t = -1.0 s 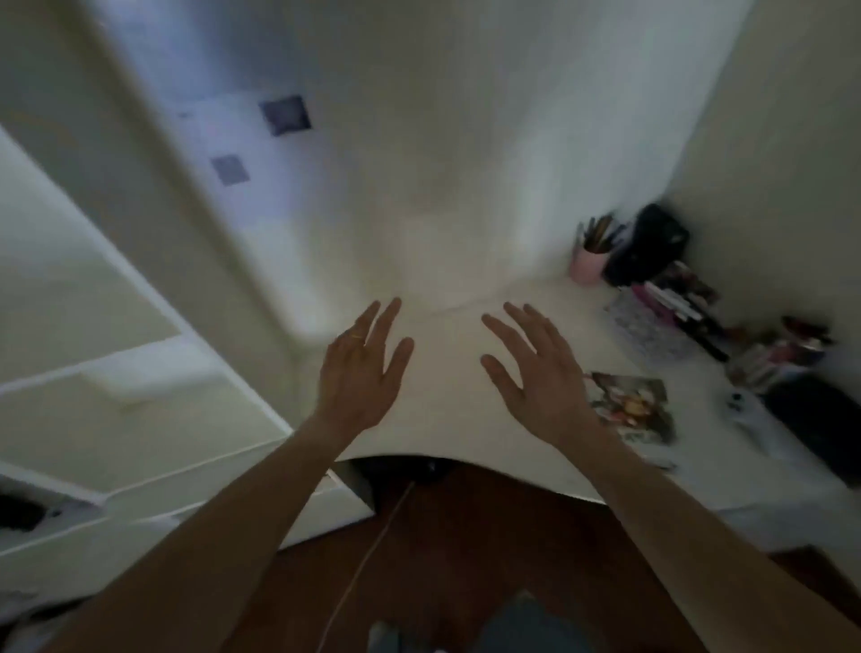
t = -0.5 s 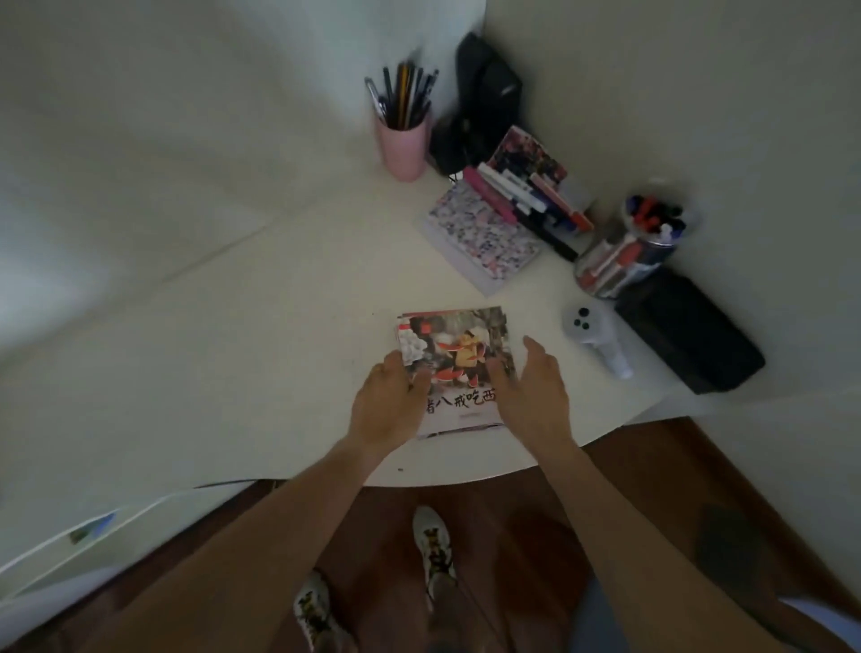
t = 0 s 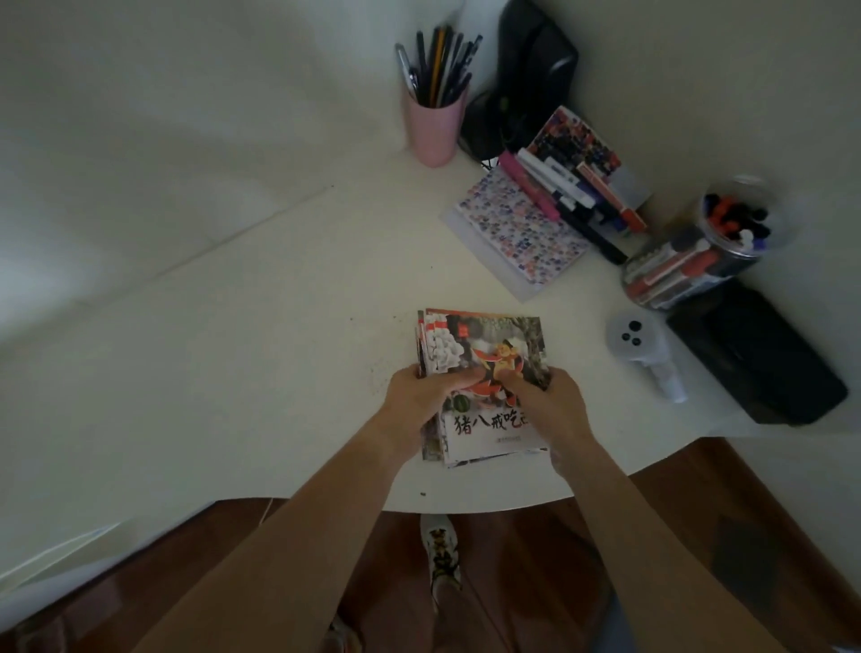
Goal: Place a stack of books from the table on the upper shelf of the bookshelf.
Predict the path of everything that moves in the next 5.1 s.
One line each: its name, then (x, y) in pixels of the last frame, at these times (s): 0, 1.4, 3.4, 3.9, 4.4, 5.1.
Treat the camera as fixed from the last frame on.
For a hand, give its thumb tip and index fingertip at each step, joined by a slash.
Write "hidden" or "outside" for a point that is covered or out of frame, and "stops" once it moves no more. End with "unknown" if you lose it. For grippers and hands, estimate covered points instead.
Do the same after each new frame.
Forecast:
stack of thin picture books: (484, 385) (309, 383) hidden hidden hidden hidden
left hand: (489, 376)/(467, 371) (305, 392)/(282, 359) unknown
right hand: (495, 368)/(512, 384) (358, 367)/(374, 346) unknown

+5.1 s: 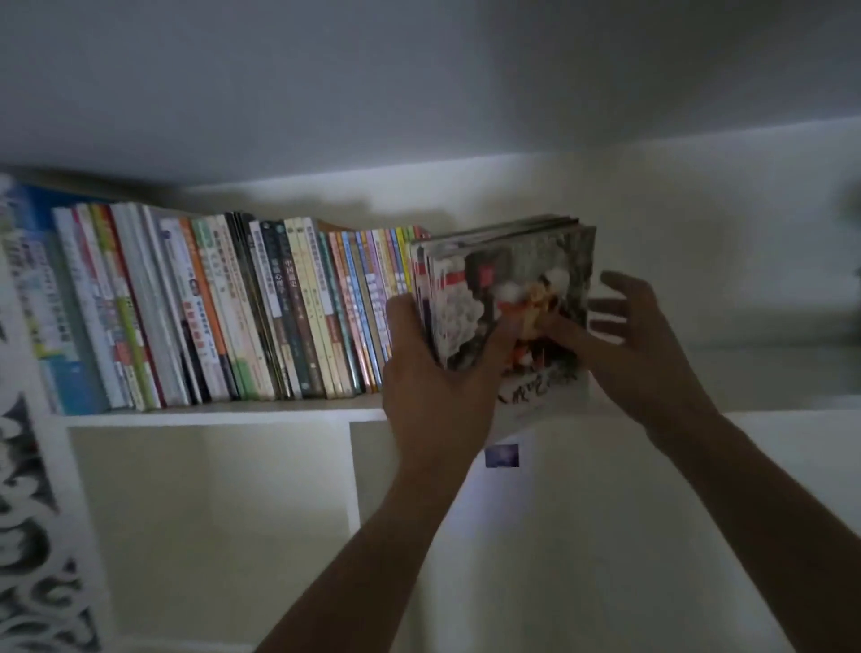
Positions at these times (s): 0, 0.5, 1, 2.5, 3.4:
stack of thin picture books: (504, 323) (471, 313) (464, 322) (455, 311) (455, 311)
left hand: (514, 317)/(444, 307) (499, 305)/(451, 311) (461, 315)/(445, 307) (385, 241)/(378, 210) (178, 230)/(166, 199)
right hand: (539, 316)/(589, 280) (484, 392)/(486, 319) (453, 362)/(476, 309) (403, 275)/(413, 195) (223, 240)/(253, 189)

